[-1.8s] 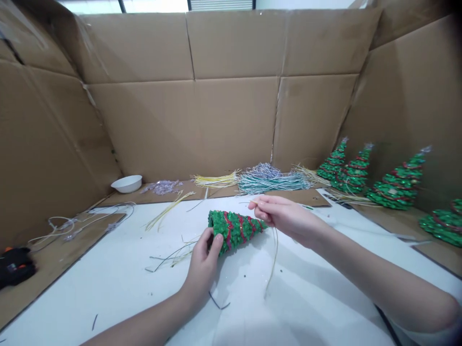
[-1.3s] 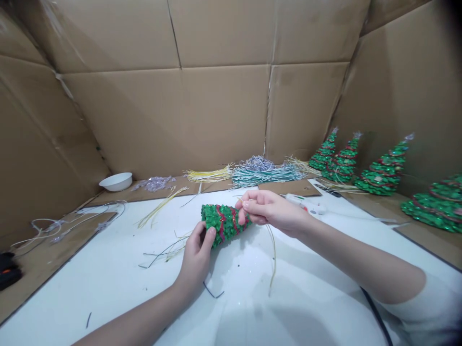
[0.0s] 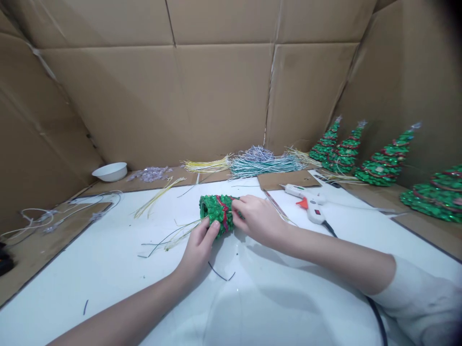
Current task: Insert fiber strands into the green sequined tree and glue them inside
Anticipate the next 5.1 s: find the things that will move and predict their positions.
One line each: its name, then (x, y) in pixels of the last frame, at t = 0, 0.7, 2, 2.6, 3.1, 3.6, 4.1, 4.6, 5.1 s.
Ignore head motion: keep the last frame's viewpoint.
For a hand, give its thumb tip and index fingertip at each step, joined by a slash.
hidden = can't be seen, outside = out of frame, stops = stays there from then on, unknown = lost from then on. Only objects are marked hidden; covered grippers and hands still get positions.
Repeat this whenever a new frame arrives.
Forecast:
left hand: (221, 221)/(225, 228) (223, 222)/(229, 222) (221, 221)/(228, 213) (220, 220)/(225, 208) stops

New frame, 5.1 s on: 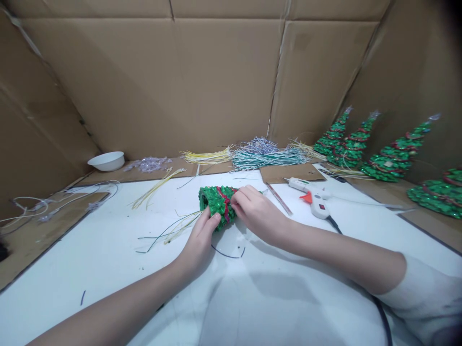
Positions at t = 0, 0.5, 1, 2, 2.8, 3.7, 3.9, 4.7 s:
green sequined tree with red trim: (219, 205) (219, 205) (219, 205) (221, 205) (224, 204) (222, 203) (218, 203) (203, 202)
pale yellow fiber strand: hidden hidden (238, 203) (246, 201) (243, 201) (241, 195) (238, 198) (221, 189)
left hand: (221, 211)/(227, 199) (221, 211)/(225, 196) (222, 210)/(225, 194) (224, 213)/(228, 196) (225, 212)/(227, 197) (219, 216)/(222, 215) (216, 213)/(220, 205) (208, 211)/(206, 212)
right hand: (236, 203)/(235, 211) (236, 204)/(235, 211) (239, 203)/(233, 207) (243, 199)/(237, 197) (251, 199)/(253, 205) (254, 191)/(252, 197) (249, 194)/(247, 202) (228, 186)/(225, 191)

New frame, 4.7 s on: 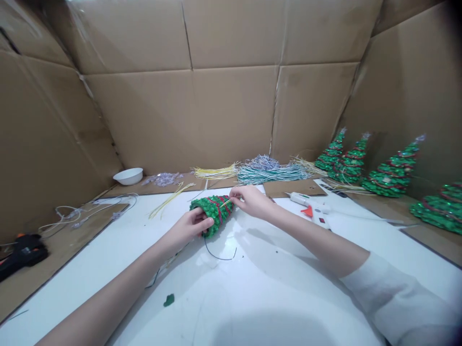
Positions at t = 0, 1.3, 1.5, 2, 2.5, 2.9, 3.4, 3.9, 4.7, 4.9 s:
green sequined tree with red trim: (212, 212) (212, 219) (216, 222) (217, 224) (216, 223) (217, 225) (217, 227) (217, 226) (216, 217) (218, 216)
pale yellow fiber strand: (227, 202) (224, 209) (228, 212) (230, 214) (227, 216) (231, 221) (230, 221) (231, 220) (228, 212) (231, 212)
left hand: (216, 220)/(214, 221) (213, 228)/(210, 229) (212, 230)/(204, 235) (210, 234)/(207, 239) (209, 228)/(206, 234) (211, 238)/(212, 238) (213, 238)/(219, 234) (213, 235)/(220, 232) (212, 222)/(218, 225) (211, 221)/(217, 223)
right hand: (233, 199)/(231, 204) (227, 205)/(228, 212) (230, 210)/(232, 216) (230, 215)/(231, 219) (226, 220)/(231, 221) (234, 222)/(236, 225) (233, 221)/(234, 225) (237, 222)/(239, 225) (231, 215)/(237, 216) (238, 215)/(240, 217)

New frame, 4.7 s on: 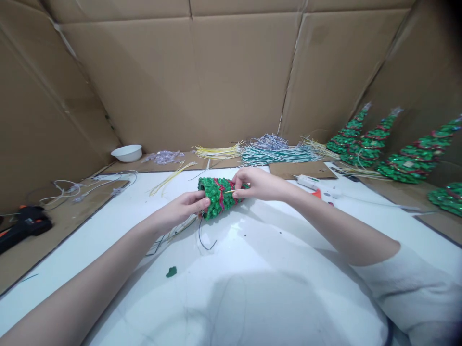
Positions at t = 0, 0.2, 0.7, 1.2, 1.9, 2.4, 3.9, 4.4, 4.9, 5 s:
pale yellow fiber strand: (231, 191) (234, 191) (230, 193) (228, 192) (228, 192) (230, 192) (222, 190) (220, 189) (221, 188) hidden
right hand: (234, 195)/(240, 196) (242, 195)/(244, 197) (234, 194)/(238, 195) (231, 193)/(238, 196) (231, 192)/(235, 195) (236, 194)/(238, 195) (226, 189)/(230, 188) (225, 189)/(228, 188) (222, 187)/(223, 189) (221, 187)/(222, 188)

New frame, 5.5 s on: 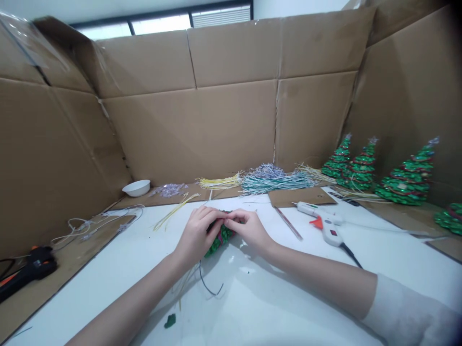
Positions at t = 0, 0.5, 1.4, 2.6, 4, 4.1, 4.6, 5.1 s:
left hand: (222, 220)/(228, 220) (223, 219)/(229, 219) (190, 209)/(191, 205) (209, 236)/(213, 239) (202, 232)/(204, 235) (201, 233)/(202, 234) (203, 235)/(206, 235) (206, 232)/(208, 235)

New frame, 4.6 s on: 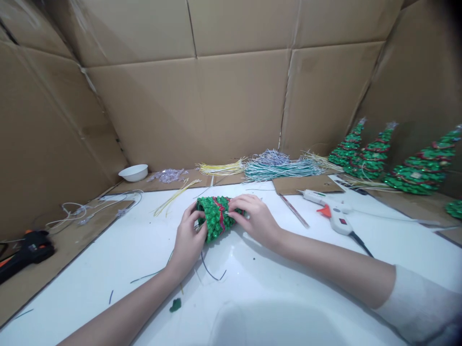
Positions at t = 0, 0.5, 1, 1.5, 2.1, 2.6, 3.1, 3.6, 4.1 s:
green sequined tree with red trim: (216, 216) (218, 217) (218, 217) (217, 218) (218, 215) (224, 216) (233, 218) stops
pale yellow fiber strand: hidden hidden hidden hidden (195, 290) (240, 264) (239, 257) (229, 261) (228, 268)
left hand: (206, 222)/(209, 221) (209, 219)/(212, 222) (208, 217)/(210, 221) (207, 219)/(208, 226) (217, 247)/(204, 262) (224, 221)/(230, 215) (224, 215)/(217, 218) (228, 223)/(222, 212) (225, 226)/(221, 214)
right hand: (230, 213)/(229, 216) (231, 213)/(229, 217) (232, 214)/(229, 219) (229, 216)/(229, 213) (213, 241)/(212, 230) (226, 225)/(229, 232) (244, 232)/(235, 235) (234, 247)/(238, 247) (232, 249)/(236, 250)

